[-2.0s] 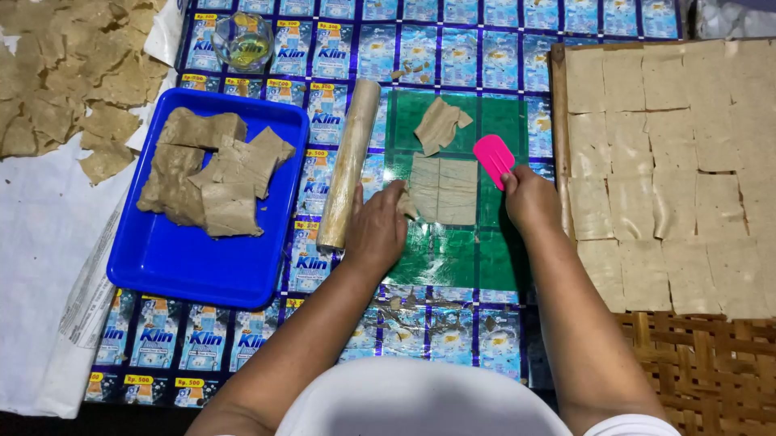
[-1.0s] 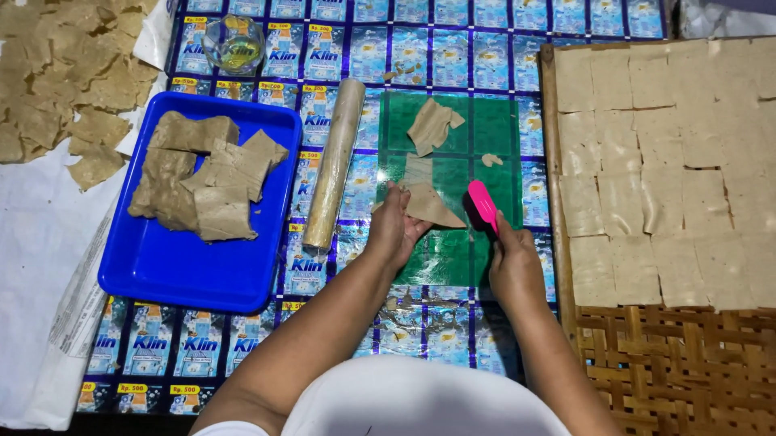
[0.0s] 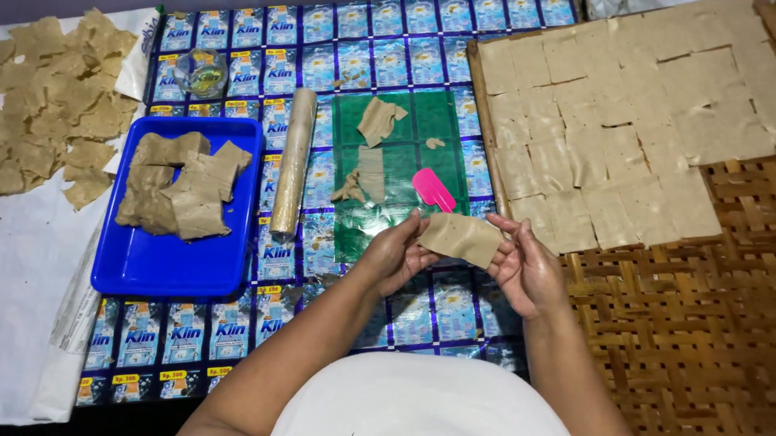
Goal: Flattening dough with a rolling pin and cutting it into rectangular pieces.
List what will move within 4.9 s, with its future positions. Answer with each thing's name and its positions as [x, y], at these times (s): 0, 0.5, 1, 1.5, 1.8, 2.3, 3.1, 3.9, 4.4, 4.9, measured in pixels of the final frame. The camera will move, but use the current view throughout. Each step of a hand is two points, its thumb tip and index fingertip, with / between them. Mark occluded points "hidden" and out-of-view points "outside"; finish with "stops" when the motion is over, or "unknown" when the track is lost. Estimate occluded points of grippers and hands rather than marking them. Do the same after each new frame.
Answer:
pink plastic spatula: [436, 194] [436, 194] [436, 194] [436, 194] [436, 194] [436, 194] [413, 201] [392, 163] [413, 158] [395, 138]
rectangular dough piece: [462, 239] [622, 234] [711, 169] [715, 191] [719, 188] [722, 185] [674, 168] hidden hidden hidden
irregular tan dough sheet: [380, 121] [380, 121] [380, 121] [380, 121] [380, 121] [380, 121] [380, 121] [380, 121] [357, 129] [354, 121]
flat dough strip: [371, 173] [371, 173] [371, 173] [371, 173] [371, 173] [371, 173] [371, 173] [364, 153] [381, 157] hidden
left hand: [411, 211]/[436, 224] [430, 241]/[418, 211] [418, 259]/[411, 231] [422, 259]/[415, 234] [423, 258]/[417, 233] [423, 259]/[416, 235] [388, 253]/[393, 233] [344, 184]/[352, 172] [352, 135]/[344, 122] [355, 164]/[370, 157]
right hand: [529, 228]/[499, 221] [671, 219]/[643, 213] [762, 173]/[753, 168] [766, 197]/[753, 187] [766, 193]/[759, 185] [714, 213]/[773, 189] [445, 237]/[432, 213] [414, 184]/[407, 183] [426, 185]/[424, 188] [421, 182]/[413, 156]

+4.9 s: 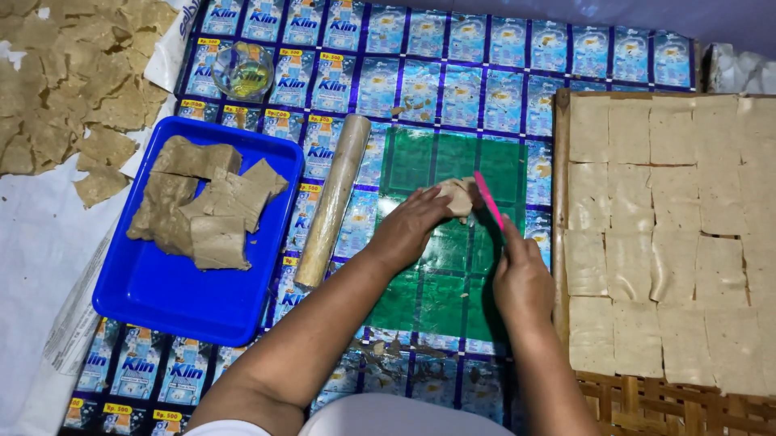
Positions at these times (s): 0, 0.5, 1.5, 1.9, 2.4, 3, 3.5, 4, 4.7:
pink plastic spatula: [489, 201] [424, 284] [430, 312] stops
wooden rolling pin: [333, 201] [337, 184] [448, 204] [449, 197] [448, 221] [442, 230] [449, 202] [438, 243] [449, 223]
irregular tan dough sheet: [456, 196] [452, 196] [452, 196] [452, 196] [452, 196] [452, 196] [452, 196] [437, 198] [450, 234]
left hand: [434, 220]/[453, 216] [357, 216]/[320, 174] [442, 186]/[433, 154] [431, 172]/[416, 163] [412, 184]/[404, 180] [407, 221]/[404, 193] [416, 160]/[410, 136] [410, 256]/[417, 224] [425, 239]/[422, 198]
right hand: [508, 257]/[504, 223] [463, 312]/[447, 291] [485, 188]/[506, 160] [478, 180]/[492, 194] [496, 204]/[505, 205] [483, 226]/[503, 197] [487, 166]/[503, 138] [458, 194]/[455, 170] [491, 206]/[493, 190]

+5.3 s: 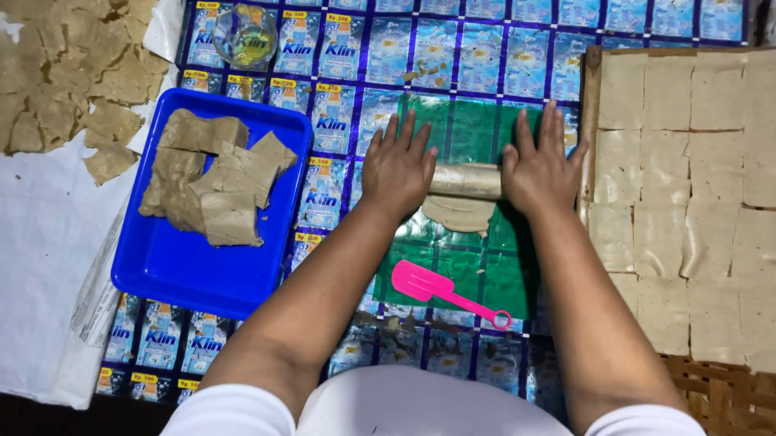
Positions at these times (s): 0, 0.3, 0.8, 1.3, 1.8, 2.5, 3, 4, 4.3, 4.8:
wooden rolling pin: [466, 180] [463, 194] [469, 218] [461, 228] [458, 248] [459, 231] [457, 240] [459, 225] [466, 177] [459, 211]
left hand: [435, 151]/[428, 127] [431, 182]/[423, 152] [419, 222]/[429, 194] [430, 210]/[423, 183] [420, 244]/[416, 207] [423, 214]/[417, 186] [418, 256]/[414, 215] [422, 222]/[415, 184] [432, 122]/[419, 92] [417, 210]/[418, 178]
right hand: [508, 150]/[523, 115] [502, 173]/[519, 141] [513, 243]/[518, 195] [497, 215]/[518, 184] [491, 253]/[516, 218] [499, 214]/[519, 180] [494, 258]/[514, 223] [494, 227]/[531, 190] [508, 132]/[531, 102] [493, 217]/[512, 178]

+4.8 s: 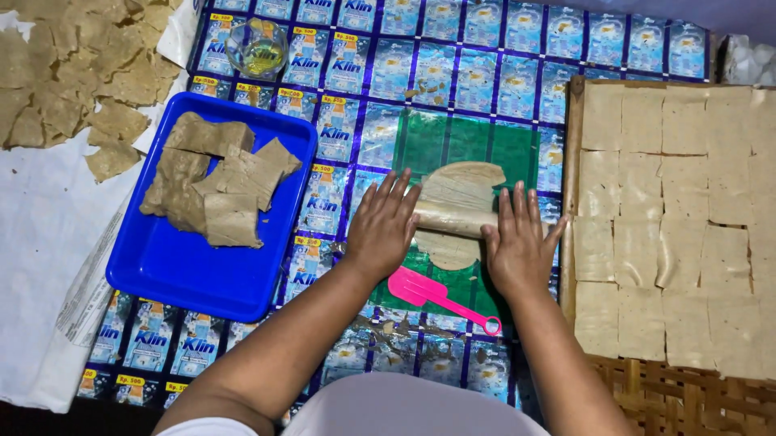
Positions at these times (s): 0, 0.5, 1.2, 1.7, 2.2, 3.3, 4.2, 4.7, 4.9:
pink plastic spatula: [435, 296] [435, 296] [435, 296] [435, 296] [435, 296] [535, 185] [469, 171] [516, 225] [524, 246]
wooden rolling pin: [455, 219] [449, 226] [452, 213] [451, 214] [457, 184] [368, 168] stops
left hand: [416, 217]/[418, 187] [420, 238]/[408, 195] [422, 227]/[425, 189] [429, 193]/[424, 157] [435, 124]/[420, 102] [367, 234]/[364, 197] stops
right hand: [486, 226]/[504, 191] [475, 245]/[501, 207] [487, 239]/[486, 203] [477, 207]/[498, 174] [532, 141]/[548, 124] [541, 192]/[545, 191] [477, 179]/[479, 175] [528, 236]/[530, 231] [537, 254]/[538, 253]

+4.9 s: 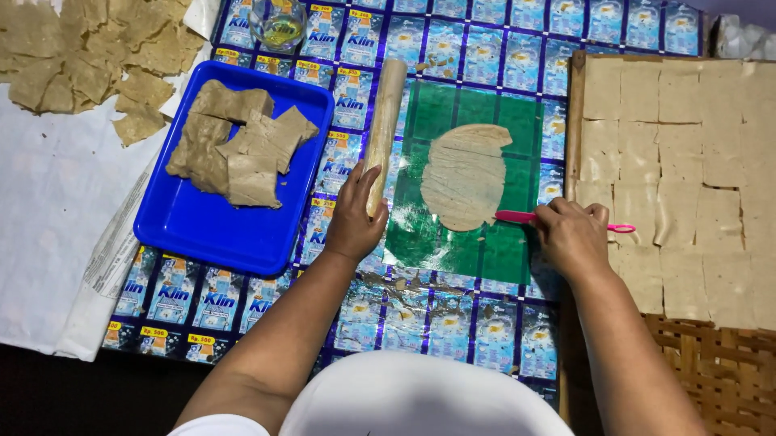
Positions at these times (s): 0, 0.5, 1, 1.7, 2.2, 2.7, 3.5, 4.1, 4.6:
pink plastic spatula: [526, 218] [491, 216] [505, 219] [490, 230] [496, 171] [469, 219] [459, 198] [530, 149] [487, 116]
irregular tan dough sheet: [464, 177] [464, 177] [464, 177] [464, 177] [464, 177] [464, 177] [464, 177] [464, 177] [449, 148]
right hand: [539, 226]/[539, 224] [504, 223]/[504, 224] [507, 238]/[520, 241] [487, 250]/[495, 252] [493, 191]/[501, 193] [464, 241]/[475, 239] [454, 218]/[464, 219] [539, 164]/[547, 173] [496, 123]/[504, 131]

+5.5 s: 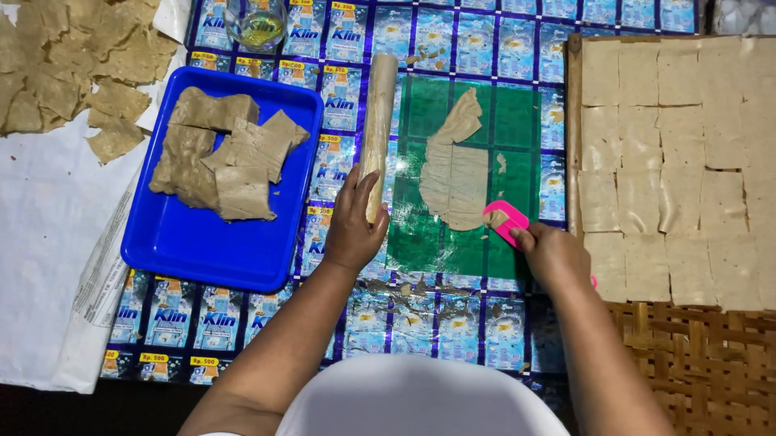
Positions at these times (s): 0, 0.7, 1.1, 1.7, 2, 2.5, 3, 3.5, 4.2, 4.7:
pink plastic spatula: [510, 224] [514, 167] [495, 181] [506, 203] [511, 214] [511, 223] stops
wooden rolling pin: [376, 137] [393, 145] stops
rectangular dough piece: [469, 179] [469, 179] [474, 175] [449, 195] [462, 203] [586, 278] outside outside outside outside
left hand: [382, 205]/[377, 174] [446, 232]/[451, 196] [440, 174]/[452, 168] [402, 172]/[435, 175] [437, 174]/[458, 189] [563, 232]/[575, 251] [641, 294]/[628, 248] [579, 301]/[581, 258] stops
right hand: [518, 236]/[524, 244] [530, 191]/[534, 195] [509, 189]/[508, 196] [529, 249]/[528, 213] [525, 246]/[523, 233] [666, 280]/[612, 261] outside outside outside outside

